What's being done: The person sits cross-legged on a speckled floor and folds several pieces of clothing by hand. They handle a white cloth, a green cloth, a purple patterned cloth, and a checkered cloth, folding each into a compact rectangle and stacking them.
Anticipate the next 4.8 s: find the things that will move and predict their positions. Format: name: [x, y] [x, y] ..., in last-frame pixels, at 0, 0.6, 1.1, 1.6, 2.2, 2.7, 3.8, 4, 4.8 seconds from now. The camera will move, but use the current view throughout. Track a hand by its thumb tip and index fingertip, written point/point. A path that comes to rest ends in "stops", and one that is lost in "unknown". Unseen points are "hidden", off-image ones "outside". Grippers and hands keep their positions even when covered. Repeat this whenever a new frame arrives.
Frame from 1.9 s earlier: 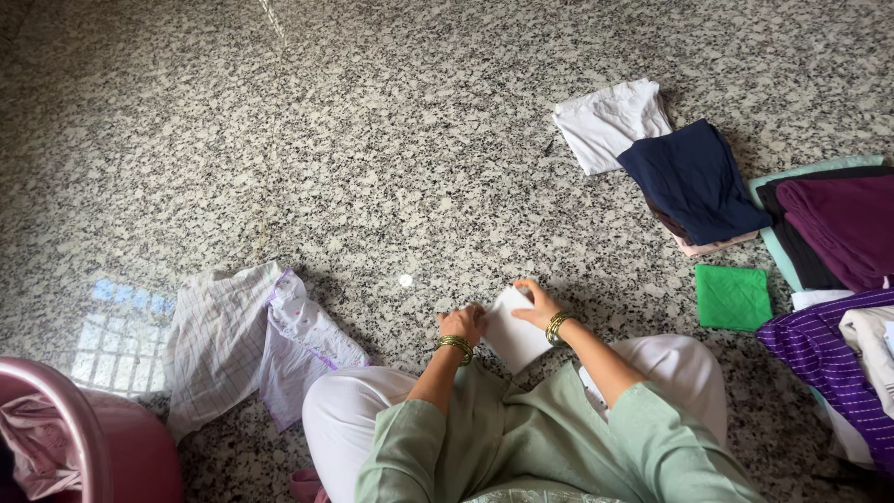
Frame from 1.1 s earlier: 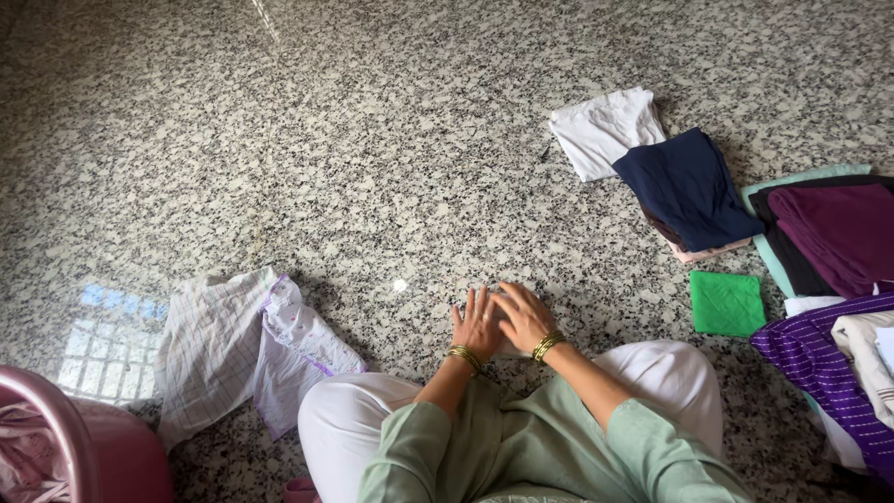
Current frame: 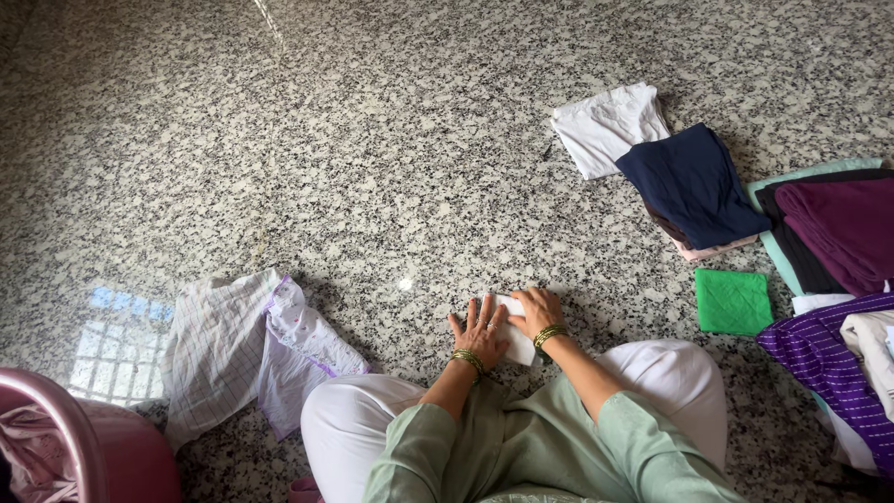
small white handkerchief with blue lines: [508, 327] [510, 304] [510, 302] [510, 296] [514, 298] [511, 301] [536, 298] stops
folded green cloth: [733, 302] [733, 302] [733, 302] [733, 302] [733, 302] [733, 302] [733, 323] [704, 322] [503, 324]
left hand: [508, 345]/[503, 305] [503, 335]/[507, 308] [508, 339]/[508, 308] [507, 342]/[507, 311] [507, 343]/[507, 312] [506, 344]/[505, 313] [502, 345]/[492, 316] [502, 344]/[493, 316] [488, 325]/[484, 325]
right hand: [513, 320]/[517, 297] [539, 301]/[555, 281] [551, 300]/[556, 276] [515, 325]/[519, 288] [514, 324]/[521, 286] [513, 322]/[528, 280] [687, 318]/[725, 305] [672, 313]/[702, 305] [520, 315]/[514, 314]

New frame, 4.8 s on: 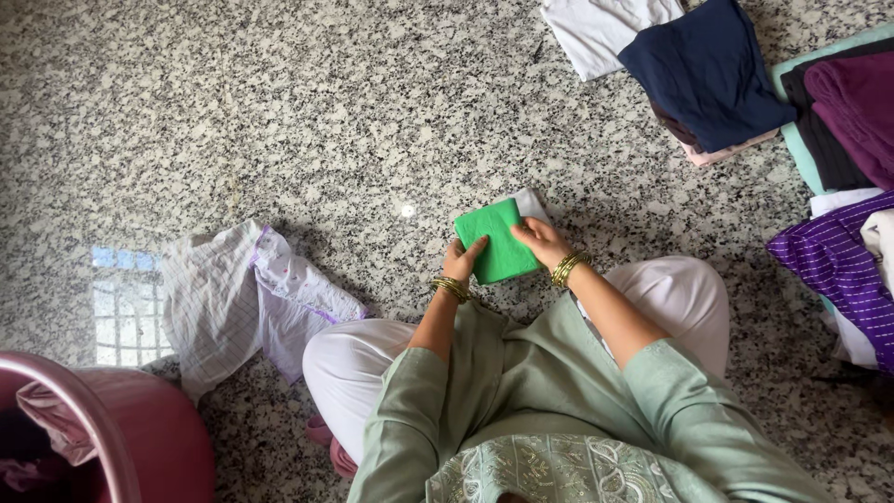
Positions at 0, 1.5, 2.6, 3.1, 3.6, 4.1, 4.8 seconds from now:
small white handkerchief with blue lines: [527, 205] [527, 205] [525, 224] [594, 62] hidden hidden hidden
folded green cloth: [496, 240] [510, 218] [518, 219] [622, 52] [621, 17] stops
left hand: [483, 239]/[479, 238] [521, 267]/[513, 237] [516, 291]/[499, 237] [523, 300]/[483, 244] [523, 294]/[482, 235] [409, 243]/[375, 223] [330, 262]/[327, 274]
right hand: [515, 226]/[510, 225] [527, 213]/[531, 177] [522, 222]/[522, 232] [618, 74]/[609, 73] [519, 226]/[524, 183] [500, 276]/[487, 231] [502, 277]/[488, 231]

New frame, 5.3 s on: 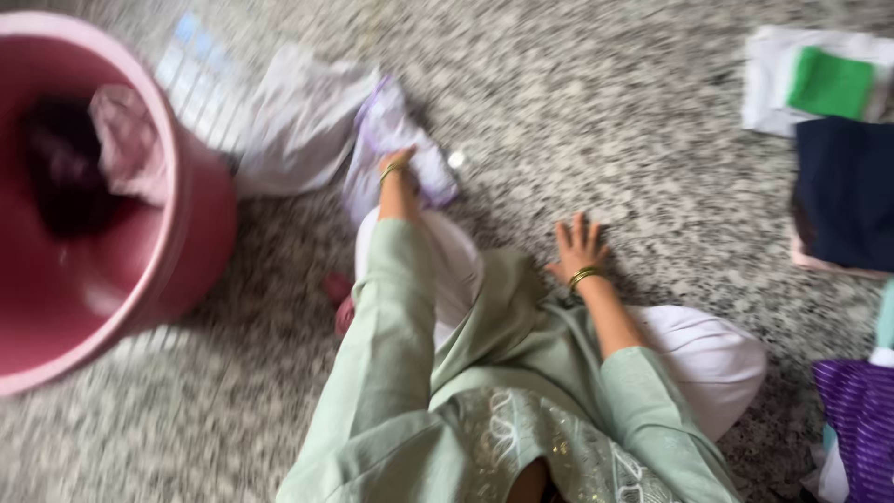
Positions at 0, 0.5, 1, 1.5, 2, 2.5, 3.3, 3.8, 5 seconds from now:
purple-edged patterned handkerchief: [393, 149] [403, 160] [405, 162] [410, 158] [585, 184] [587, 211] [592, 219] [595, 221] [582, 202]
left hand: [423, 139]/[405, 145] [414, 133]/[396, 139] [415, 139]/[393, 149] [418, 124]/[401, 124] [549, 286]/[576, 262] [545, 239]/[536, 212] [536, 260]/[545, 180] [534, 253]/[535, 173] [535, 205]/[527, 198]
right hand: [546, 269]/[558, 223] [544, 286]/[556, 241] [545, 290]/[556, 245] [543, 290]/[555, 245] [646, 250]/[661, 240] [579, 273]/[588, 251] [572, 229]/[618, 192] [607, 233]/[652, 204] [599, 306]/[610, 269]

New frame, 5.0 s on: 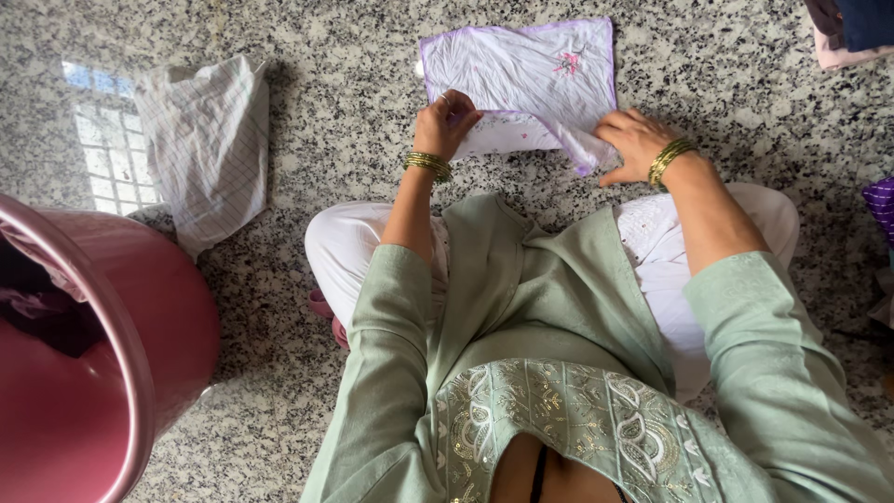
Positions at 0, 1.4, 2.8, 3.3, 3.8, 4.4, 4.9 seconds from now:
purple-edged patterned handkerchief: [520, 94] [514, 93] [505, 104] [505, 107] [509, 105] [500, 97] [541, 111]
left hand: [480, 113]/[468, 109] [426, 106]/[422, 110] [410, 106]/[410, 114] [414, 110]/[409, 112] [418, 101]/[413, 117] [402, 92]/[404, 99] [453, 116]/[447, 118]
right hand: [604, 185]/[604, 136] [597, 102]/[608, 107] [579, 130]/[594, 136] [540, 144]/[550, 85] [568, 118]/[596, 62] [583, 118]/[593, 102] [615, 135]/[615, 114]

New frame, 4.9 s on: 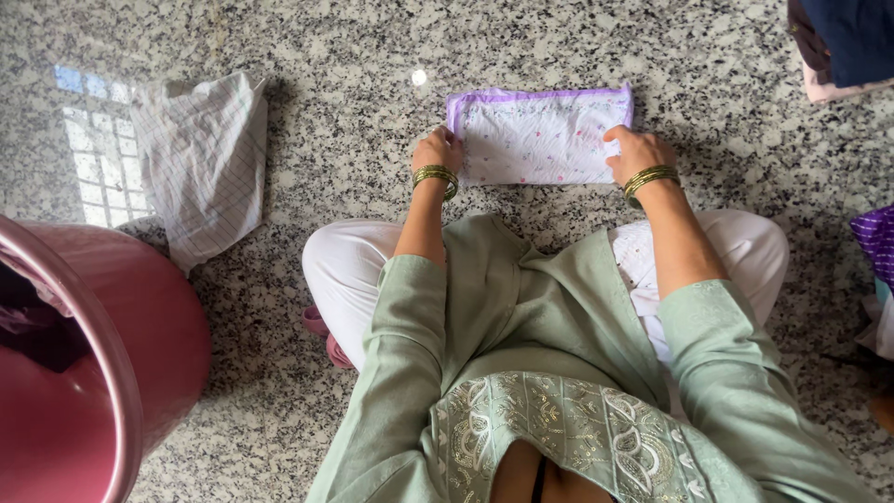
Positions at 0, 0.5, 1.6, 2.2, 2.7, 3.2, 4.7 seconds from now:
purple-edged patterned handkerchief: [539, 136] [535, 134] [551, 139] [561, 136] [552, 125] [563, 123] [554, 123]
left hand: [454, 137]/[448, 139] [464, 120]/[444, 105] [532, 190]/[529, 147] [471, 156]/[466, 153] [459, 138]/[458, 138] [455, 129]/[452, 124] [471, 148]/[469, 152]
right hand: [610, 160]/[610, 140] [588, 154]/[600, 121] [588, 187]/[591, 156] [642, 155]/[643, 148] [643, 131]/[644, 124] [665, 114]/[675, 107] [633, 136]/[649, 129]

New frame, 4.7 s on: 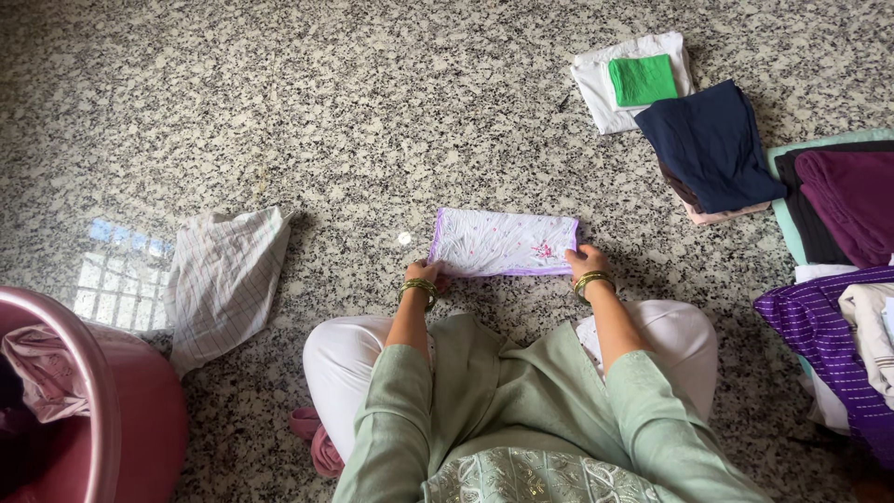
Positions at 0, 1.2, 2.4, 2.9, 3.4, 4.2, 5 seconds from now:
purple-edged patterned handkerchief: [504, 243] [501, 253] [494, 230] [498, 241] [499, 242] [500, 261] [496, 266]
left hand: [442, 262]/[439, 266] [442, 263]/[417, 253] [425, 237]/[427, 215] [425, 240]/[426, 216] [425, 232]/[427, 228] [431, 245]/[424, 251] [434, 254]/[420, 263]
right hand: [563, 251]/[575, 248] [559, 249]/[578, 236] [557, 234]/[558, 217] [564, 241]/[564, 219] [574, 227]/[570, 228] [564, 236]/[570, 242] [559, 250]/[567, 245]

